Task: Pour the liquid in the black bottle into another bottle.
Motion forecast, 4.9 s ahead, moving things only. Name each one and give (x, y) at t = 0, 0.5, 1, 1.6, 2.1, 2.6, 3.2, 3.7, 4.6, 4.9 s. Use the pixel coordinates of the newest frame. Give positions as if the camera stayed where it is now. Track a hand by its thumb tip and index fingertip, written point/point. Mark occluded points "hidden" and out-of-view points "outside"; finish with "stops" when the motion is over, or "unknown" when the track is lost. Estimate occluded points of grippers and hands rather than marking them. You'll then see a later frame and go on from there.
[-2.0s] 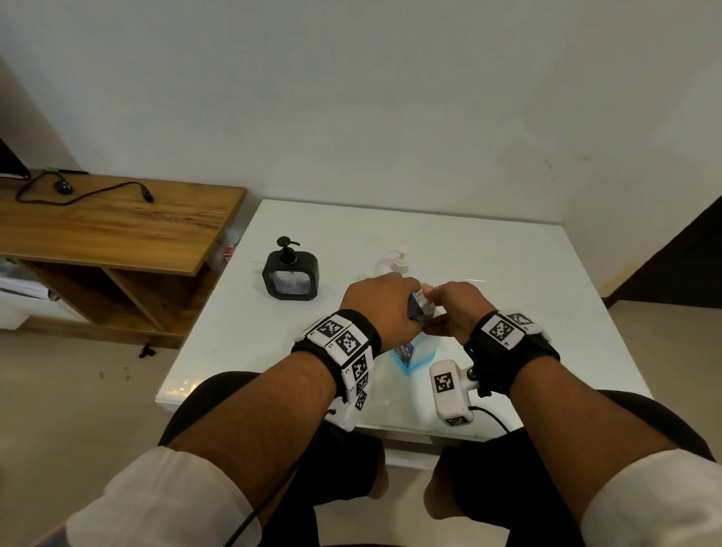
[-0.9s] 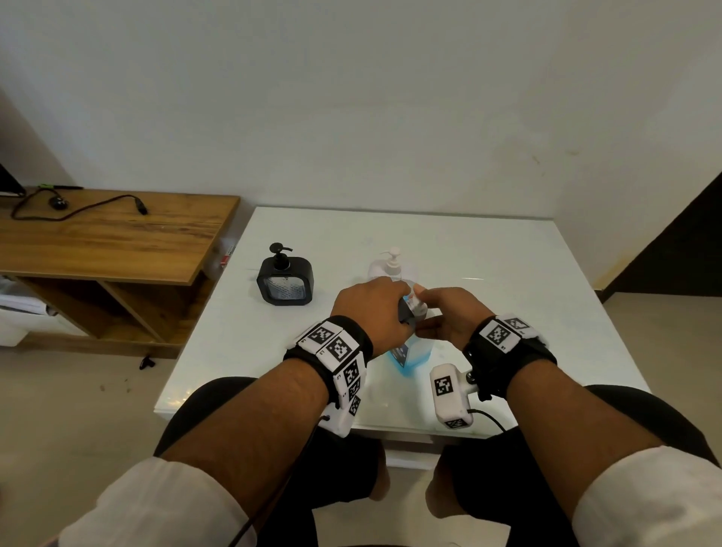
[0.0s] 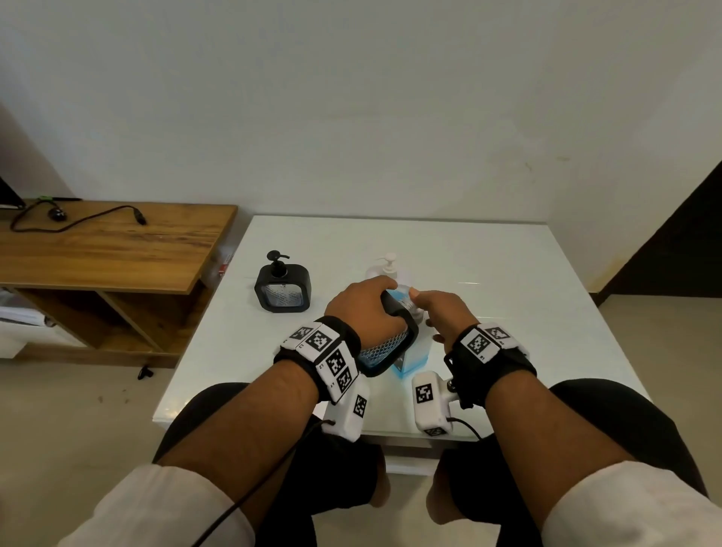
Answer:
black square bottle without pump: (385, 336) (389, 331) (389, 331) (389, 329) (390, 328) (390, 329) (389, 330) (389, 330) (389, 325) (391, 322)
right hand: (411, 294)/(410, 304) (404, 276)/(386, 310) (403, 281)/(390, 305) (416, 284)/(394, 307) (410, 279)/(394, 306) (403, 276)/(395, 303) (403, 284)/(402, 306) (406, 281)/(399, 305) (405, 282)/(395, 305) (413, 281)/(396, 300)

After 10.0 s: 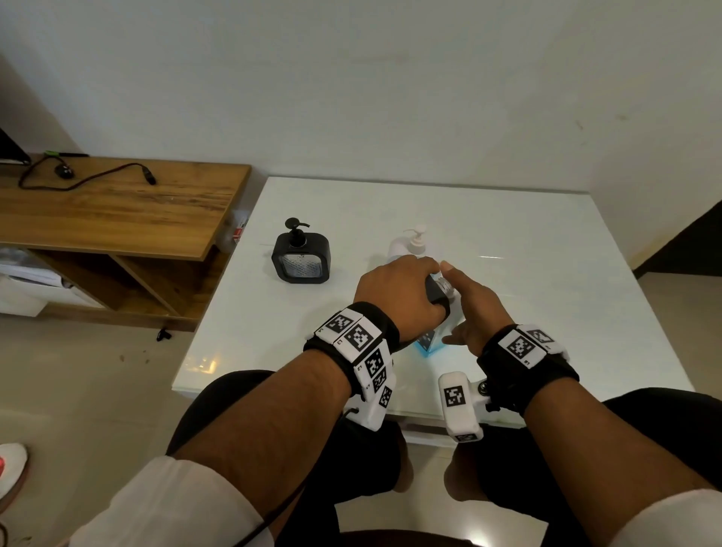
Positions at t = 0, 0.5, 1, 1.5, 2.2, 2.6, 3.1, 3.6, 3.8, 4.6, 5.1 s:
left hand: (446, 295)/(441, 266) (451, 297)/(440, 274) (455, 294)/(445, 267) (456, 293)/(447, 262) (458, 290)/(449, 267) (460, 291)/(451, 268) (459, 290)/(448, 267) (457, 292)/(447, 267) (454, 293)/(444, 269) (455, 293)/(445, 268) (450, 297)/(444, 271)
right hand: (441, 266)/(432, 283) (452, 263)/(447, 295) (448, 273)/(454, 292) (449, 276)/(455, 292) (450, 275)/(455, 290) (451, 274)/(455, 291) (449, 275)/(454, 291) (448, 275)/(454, 291) (446, 275)/(455, 291) (446, 274)/(452, 291) (448, 266)/(447, 289)

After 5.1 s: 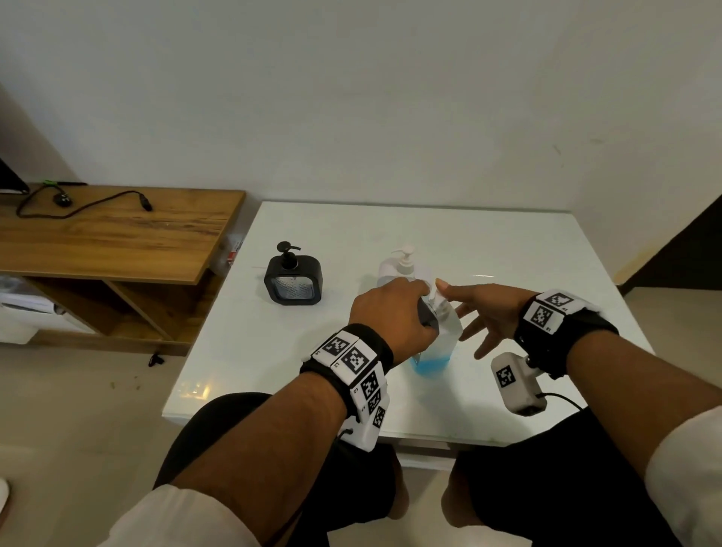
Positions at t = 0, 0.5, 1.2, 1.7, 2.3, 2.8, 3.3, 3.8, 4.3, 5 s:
black square bottle without pump: (411, 324) (406, 328) (395, 317) (397, 323) (394, 324) (393, 324) (397, 324) (408, 324) stops
left hand: (435, 317)/(429, 291) (428, 317)/(423, 281) (411, 318)/(403, 283) (415, 319)/(406, 287) (412, 319)/(405, 286) (410, 320)/(404, 284) (413, 321)/(408, 285) (424, 319)/(422, 281) stops
right hand: (434, 286)/(435, 308) (430, 289)/(423, 314) (426, 276)/(418, 315) (424, 282)/(422, 319) (422, 277)/(421, 317) (421, 277)/(422, 317) (425, 278)/(424, 318) (442, 280)/(430, 319) (441, 280)/(435, 317) (441, 279)/(430, 314)

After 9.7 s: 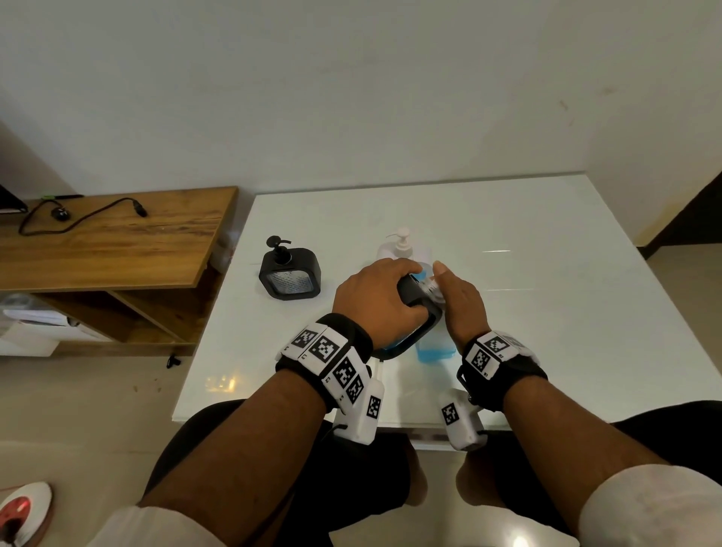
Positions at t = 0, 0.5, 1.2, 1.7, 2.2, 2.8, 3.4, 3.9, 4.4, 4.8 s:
right hand: (438, 263)/(423, 294) (437, 265)/(432, 297) (436, 263)/(421, 297) (438, 262)/(428, 298) (440, 264)/(427, 296) (435, 263)/(412, 289) (431, 261)/(424, 291) (426, 273)/(416, 288) stops

